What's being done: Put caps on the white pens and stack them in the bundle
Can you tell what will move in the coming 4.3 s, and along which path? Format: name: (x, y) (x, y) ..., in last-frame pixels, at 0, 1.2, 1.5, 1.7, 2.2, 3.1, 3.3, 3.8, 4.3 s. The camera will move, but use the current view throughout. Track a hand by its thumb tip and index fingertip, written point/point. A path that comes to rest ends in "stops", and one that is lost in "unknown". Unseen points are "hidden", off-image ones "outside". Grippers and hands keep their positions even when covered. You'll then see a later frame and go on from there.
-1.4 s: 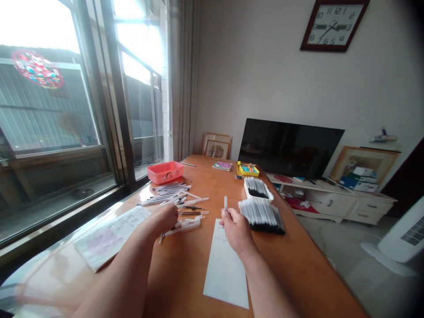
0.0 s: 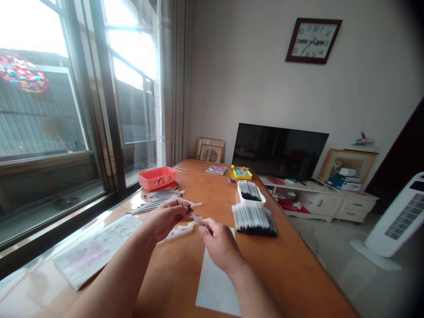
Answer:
black pen tip: (190, 209) (195, 211) (197, 210) (199, 214) hidden hidden hidden hidden (198, 206)
left hand: (189, 208)/(188, 207) (195, 211)/(192, 208) (197, 210)/(194, 209) (199, 209)/(197, 208) (201, 207)/(198, 208) (196, 204)/(199, 207) stops
right hand: (202, 227)/(197, 226) (202, 226)/(199, 227) (204, 223)/(198, 226) (203, 219)/(197, 226) (202, 222)/(200, 227) (203, 216)/(197, 226) stops

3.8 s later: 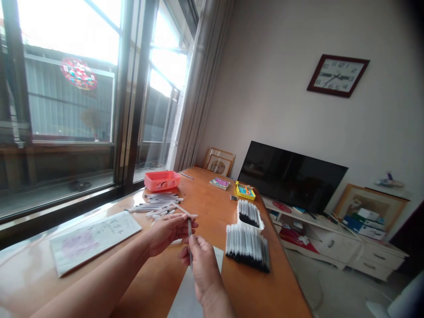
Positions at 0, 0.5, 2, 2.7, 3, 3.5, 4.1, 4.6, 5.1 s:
white pen: (191, 242) (192, 241) (190, 248) (189, 249) (183, 253) (206, 240) (206, 241) (207, 232) (208, 232)
black pen tip: hidden (191, 219) (188, 221) (188, 222) (189, 223) (212, 219) (213, 220) (227, 229) (229, 230)
left hand: (187, 215)/(194, 218) (188, 215)/(192, 221) (188, 214)/(191, 221) (189, 217)/(187, 220) (190, 219)/(194, 224) (173, 213)/(171, 215) (156, 240)/(156, 237) (185, 234)/(184, 233) (192, 236)/(190, 236)
right hand: (192, 233)/(184, 243) (194, 232)/(185, 243) (192, 233)/(184, 241) (191, 236)/(185, 245) (188, 238)/(180, 245) (207, 230)/(205, 234) (207, 229)/(205, 234) (210, 228)/(211, 231) (212, 227)/(213, 230)

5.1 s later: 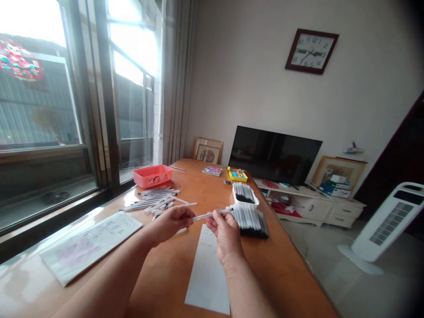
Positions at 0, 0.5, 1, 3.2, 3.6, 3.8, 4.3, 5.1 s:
white pen: (211, 215) (213, 213) (214, 212) (239, 210) (233, 215) (232, 216) (230, 215) hidden
left hand: (197, 221)/(195, 222) (198, 219)/(197, 222) (198, 217)/(197, 221) (189, 204)/(188, 205) (187, 202)/(186, 204) stops
right hand: (214, 209)/(215, 213) (214, 209)/(214, 212) (214, 209)/(214, 212) (241, 211)/(243, 212) (235, 218)/(235, 220) (234, 220)/(234, 221) (234, 219)/(233, 221) (232, 227)/(231, 229)

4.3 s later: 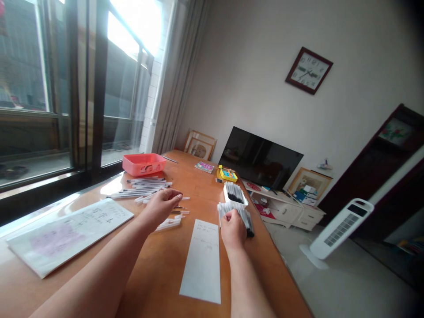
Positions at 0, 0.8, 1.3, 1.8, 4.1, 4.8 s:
white pen: hidden hidden (160, 229) (170, 226) (207, 213) (206, 214)
left hand: (184, 196)/(184, 197) (184, 195)/(183, 196) (168, 214)/(168, 215) (159, 231)/(161, 231) unknown
right hand: (227, 217)/(227, 219) (225, 224)/(223, 225) (209, 224)/(208, 225) (207, 222)/(206, 224) (206, 213)/(205, 223) (204, 213)/(205, 225)

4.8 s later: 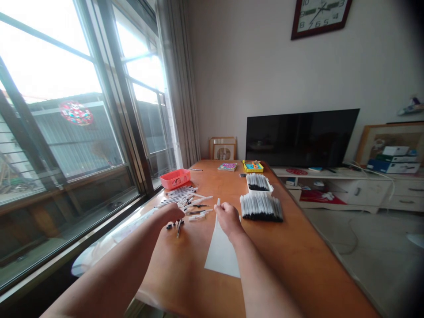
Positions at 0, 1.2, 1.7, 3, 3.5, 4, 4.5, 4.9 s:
white pen: (218, 206) (203, 233) (204, 231) (209, 217) (210, 217) (210, 206) (209, 210) (208, 210)
left hand: (186, 215)/(181, 214) (191, 198)/(192, 203) (195, 199)/(195, 203) (181, 210)/(181, 212) (182, 221)/(183, 223) (199, 198)/(201, 198) (201, 200)/(202, 199) (201, 200)/(203, 201)
right hand: (216, 205)/(220, 214) (194, 222)/(198, 231) (196, 218)/(198, 225) (207, 206)/(204, 213) (207, 206)/(205, 212) (210, 209)/(206, 206) (210, 213)/(207, 210) (209, 214)/(206, 210)

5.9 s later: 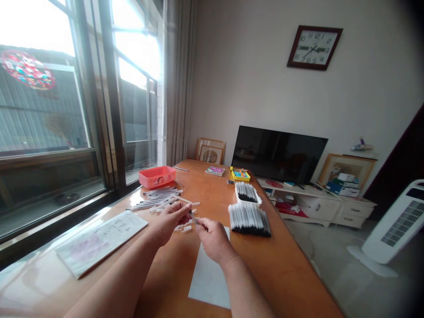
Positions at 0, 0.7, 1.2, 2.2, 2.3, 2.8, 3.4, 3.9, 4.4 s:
white pen: (198, 223) (199, 233) (197, 230) (196, 235) (196, 233) (197, 231) (196, 235) (206, 225) (207, 223)
black pen tip: (190, 216) hidden hidden hidden (191, 209) (192, 209) (192, 211) (207, 202) (211, 203)
left hand: (192, 206)/(189, 213) (192, 206)/(192, 212) (191, 206)/(192, 202) (191, 208)/(194, 211) (190, 207)/(194, 210) (190, 207)/(191, 209) (192, 209)/(193, 210) (192, 215)/(192, 215) (188, 228)/(190, 228)
right hand: (196, 225)/(190, 224) (195, 222)/(192, 233) (194, 223)/(190, 231) (193, 223)/(190, 231) (193, 223)/(191, 233) (192, 222)/(191, 230) (195, 220)/(190, 230) (207, 213)/(204, 219) (209, 211)/(208, 217)

